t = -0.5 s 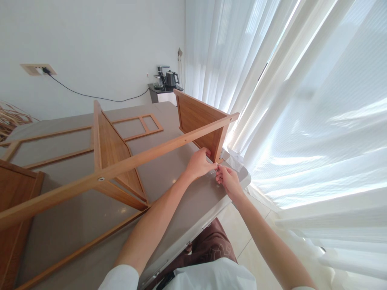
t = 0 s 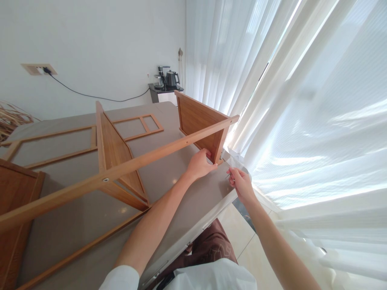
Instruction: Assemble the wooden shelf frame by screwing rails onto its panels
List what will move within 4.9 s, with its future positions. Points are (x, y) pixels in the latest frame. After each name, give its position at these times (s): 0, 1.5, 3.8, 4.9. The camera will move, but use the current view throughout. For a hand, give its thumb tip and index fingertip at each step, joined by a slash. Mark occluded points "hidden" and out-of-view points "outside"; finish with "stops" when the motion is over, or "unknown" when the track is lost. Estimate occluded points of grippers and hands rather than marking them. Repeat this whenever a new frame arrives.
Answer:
wooden shelf assembly with three panels: (120, 162) (127, 164) (125, 172) (119, 179)
small metal hex key: (229, 172) (240, 176) hidden hidden
right hand: (230, 167)/(228, 174) (243, 169)/(237, 176) (223, 102)/(229, 107) (220, 130)/(227, 136)

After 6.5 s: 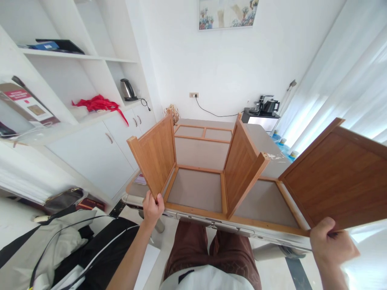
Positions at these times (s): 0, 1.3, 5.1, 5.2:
wooden shelf assembly with three panels: (241, 168) (237, 156) (240, 150) (240, 150)
left hand: (159, 195)/(158, 199) (164, 183)/(166, 185) (157, 128)/(157, 125) (155, 129)/(152, 127)

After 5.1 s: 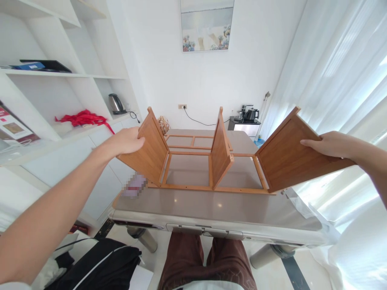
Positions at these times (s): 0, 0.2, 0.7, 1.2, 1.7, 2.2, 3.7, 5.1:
wooden shelf assembly with three panels: (220, 155) (220, 155) (218, 164) (216, 175) (218, 178) (219, 179) (217, 177) (214, 168)
left hand: (143, 140)/(144, 137) (141, 141)/(139, 139) (136, 160)/(130, 162) (138, 183)/(130, 186) (144, 191)/(138, 195) (148, 193)/(143, 198) (154, 192)/(144, 190) (159, 193)/(148, 187)
right hand: (300, 141)/(313, 151) (300, 144)/(315, 155) (311, 170)/(324, 187) (304, 191)/(312, 211) (293, 203)/(297, 219) (286, 202)/(290, 218) (279, 206)/(285, 219) (277, 204)/(283, 211)

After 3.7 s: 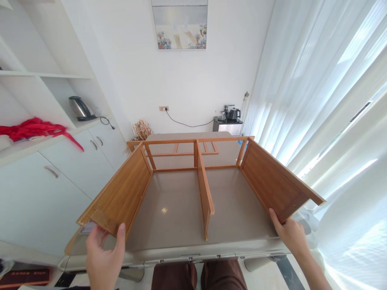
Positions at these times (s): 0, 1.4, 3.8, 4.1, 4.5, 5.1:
wooden shelf assembly with three panels: (204, 187) (199, 171) stops
ladder-like wooden side frame: (176, 149) (176, 149) (175, 155) (177, 129) (177, 95) (161, 44)
right hand: (270, 213)/(276, 227) (268, 214)/(275, 219) (212, 146)/(215, 147) (216, 125)/(219, 127) (225, 101)/(229, 102) (282, 78)/(285, 83)

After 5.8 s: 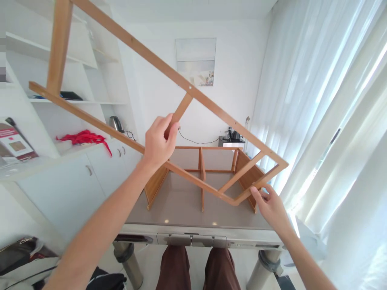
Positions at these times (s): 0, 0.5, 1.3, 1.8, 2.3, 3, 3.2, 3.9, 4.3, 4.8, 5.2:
ladder-like wooden side frame: (174, 122) (187, 144) (196, 200) (200, 199) (203, 199) (201, 196) stops
left hand: (178, 123)/(177, 118) (199, 146)/(200, 148) (202, 206)/(196, 211) unknown
right hand: (254, 188)/(256, 188) (264, 113)/(257, 117) (229, 207)/(226, 216) (225, 216)/(227, 223) (223, 184)/(218, 191) (225, 178)/(221, 189) (226, 178)/(221, 188) (225, 176)/(221, 188) (226, 175)/(222, 187) (223, 178)/(221, 188) (225, 187)/(225, 195)

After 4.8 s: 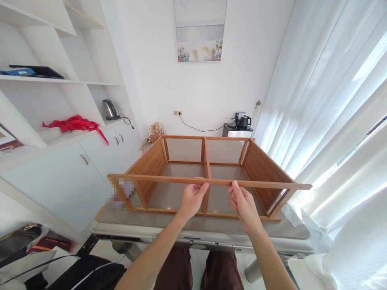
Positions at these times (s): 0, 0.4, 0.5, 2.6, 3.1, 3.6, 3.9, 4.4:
right hand: (235, 181)/(230, 192) (237, 191)/(236, 200) (246, 200)/(243, 204) (277, 183)/(277, 180) (283, 187)/(283, 188) (316, 178)/(311, 174) (280, 189)/(281, 189) (272, 187)/(272, 183)

